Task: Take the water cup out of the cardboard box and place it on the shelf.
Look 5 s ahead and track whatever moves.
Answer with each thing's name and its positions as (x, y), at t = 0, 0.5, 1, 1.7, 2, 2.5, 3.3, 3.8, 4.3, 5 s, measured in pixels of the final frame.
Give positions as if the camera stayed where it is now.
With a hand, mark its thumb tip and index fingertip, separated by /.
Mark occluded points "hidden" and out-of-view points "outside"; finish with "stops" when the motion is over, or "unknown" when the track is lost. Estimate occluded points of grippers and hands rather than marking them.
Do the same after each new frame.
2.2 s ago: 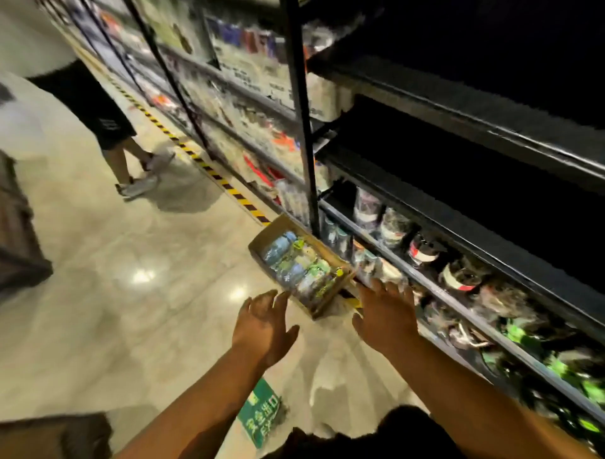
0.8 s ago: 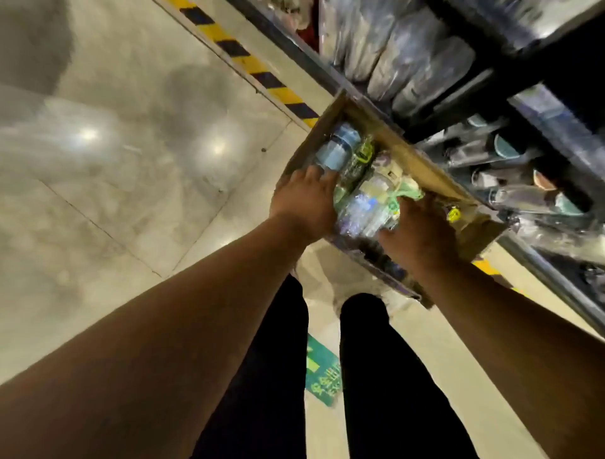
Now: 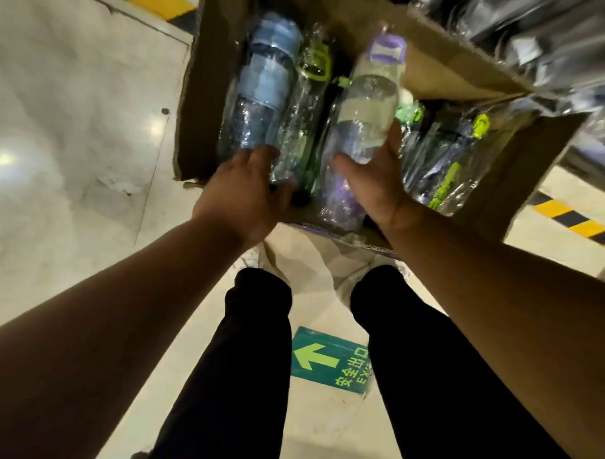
clear bottle with cream lid and band: (362, 133) (358, 149) (359, 147) hidden hidden hidden hidden hidden hidden hidden
smoky bottle with dark gray lid: (442, 161) (442, 161) (435, 171) hidden hidden hidden hidden hidden hidden hidden
left hand: (297, 179)/(275, 150) (381, 175)/(331, 114) (371, 168)/(340, 115) unknown
right hand: (335, 156)/(387, 120) (438, 162)/(442, 158) (412, 178)/(465, 177) unknown

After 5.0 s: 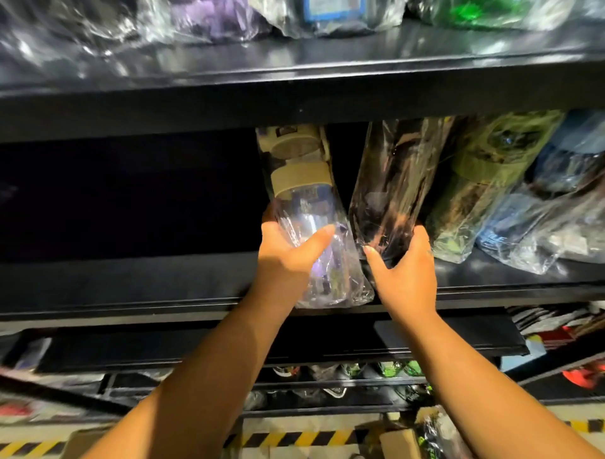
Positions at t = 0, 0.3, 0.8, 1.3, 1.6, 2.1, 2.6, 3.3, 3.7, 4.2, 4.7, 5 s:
clear bottle with cream lid and band: (312, 213) (288, 196) (288, 191) (308, 185) (308, 183) (291, 197) stops
left hand: (328, 228)/(305, 226) (322, 231)/(278, 220) (322, 239)/(286, 243) (325, 245)/(292, 244) (327, 246)/(293, 243) (288, 369)/(262, 329) outside outside outside outside outside outside
right hand: (367, 246)/(405, 228) (366, 246)/(402, 228) (368, 246)/(407, 225) (368, 246)/(400, 229) (364, 248)/(400, 228) (326, 377)/(327, 321) outside outside outside outside outside outside

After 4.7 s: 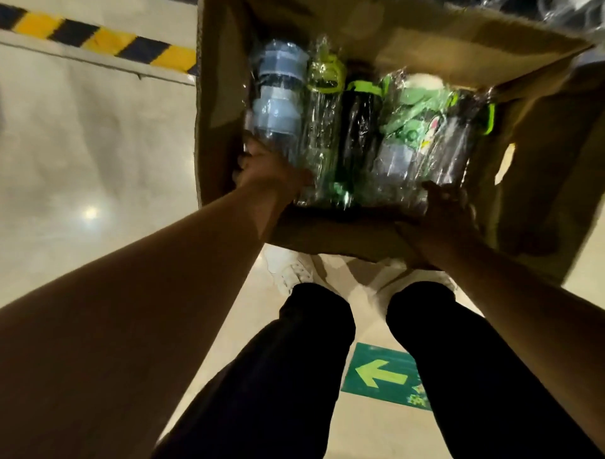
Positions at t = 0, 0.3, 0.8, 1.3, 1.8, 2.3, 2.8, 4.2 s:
clear bottle with light blue lid and band: (277, 114) (280, 112) (347, 127) (365, 134) hidden hidden hidden hidden
gray bottle with lime lettering and latch: (454, 151) (454, 151) (463, 152) (470, 161) hidden hidden hidden hidden
left hand: (315, 176)/(246, 139) (311, 172)/(250, 141) (361, 185)/(321, 146) (375, 195)/(338, 150) unknown
right hand: (398, 217)/(426, 177) (398, 201)/(428, 167) (431, 172)/(480, 155) (435, 164)/(491, 155) unknown

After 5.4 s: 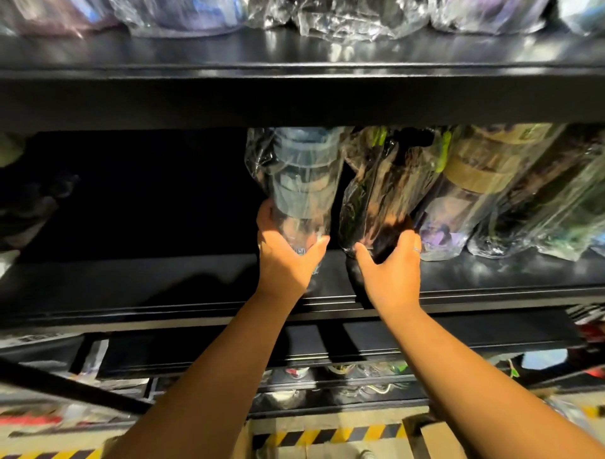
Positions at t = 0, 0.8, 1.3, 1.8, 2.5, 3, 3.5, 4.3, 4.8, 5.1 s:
clear bottle with light blue lid and band: (304, 189) (302, 190) (307, 183) (295, 181) (242, 188) (256, 193) (243, 185) (304, 187) stops
left hand: (322, 235)/(279, 211) (322, 243)/(290, 225) (327, 239)/(298, 255) (335, 230)/(289, 215) (288, 216)/(257, 205) (300, 226)/(266, 240) (300, 204)/(275, 244) (323, 228)/(291, 231) (317, 244)/(273, 227) (302, 265)/(266, 238)
right hand: (360, 244)/(388, 244) (362, 241)/(388, 243) (361, 241)/(388, 243) (362, 241)/(388, 242) (364, 240)/(390, 241) (365, 248)/(392, 237) (281, 292)/(302, 255) (352, 271)/(351, 266) (359, 280)/(360, 276) (352, 289)/(357, 277)

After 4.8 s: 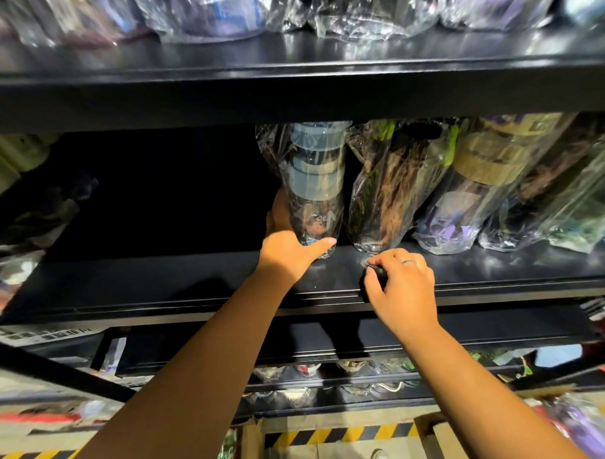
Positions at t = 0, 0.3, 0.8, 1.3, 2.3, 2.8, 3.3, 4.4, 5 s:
left hand: (330, 240)/(286, 224) (316, 260)/(279, 234) (275, 353)/(245, 323) outside outside outside outside outside outside
right hand: (372, 274)/(373, 270) (365, 282)/(370, 272) (308, 348)/(311, 308) outside outside outside outside outside outside

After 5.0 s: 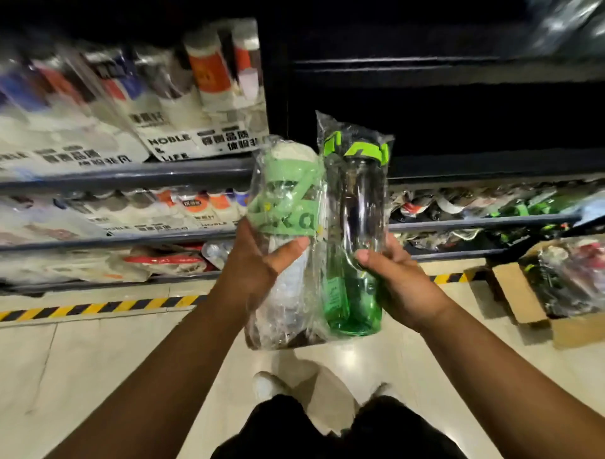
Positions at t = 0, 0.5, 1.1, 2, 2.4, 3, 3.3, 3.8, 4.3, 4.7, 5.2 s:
clear bottle with mint handle and white cap: (285, 241) (594, 86) outside outside outside outside outside outside outside outside outside
dark green bottle with black and lime lid: (355, 232) outside outside outside outside outside outside outside outside outside outside
left hand: (313, 241)/(282, 206) outside/(516, 7) outside outside outside outside outside outside outside/(420, 3) (445, 3)/outside (413, 156)/(380, 120)
right hand: (358, 258)/(360, 227) outside outside (495, 7)/outside (498, 3)/outside (503, 2)/outside (505, 2)/outside outside (508, 2)/outside (504, 20)/outside (429, 160)/(446, 123)

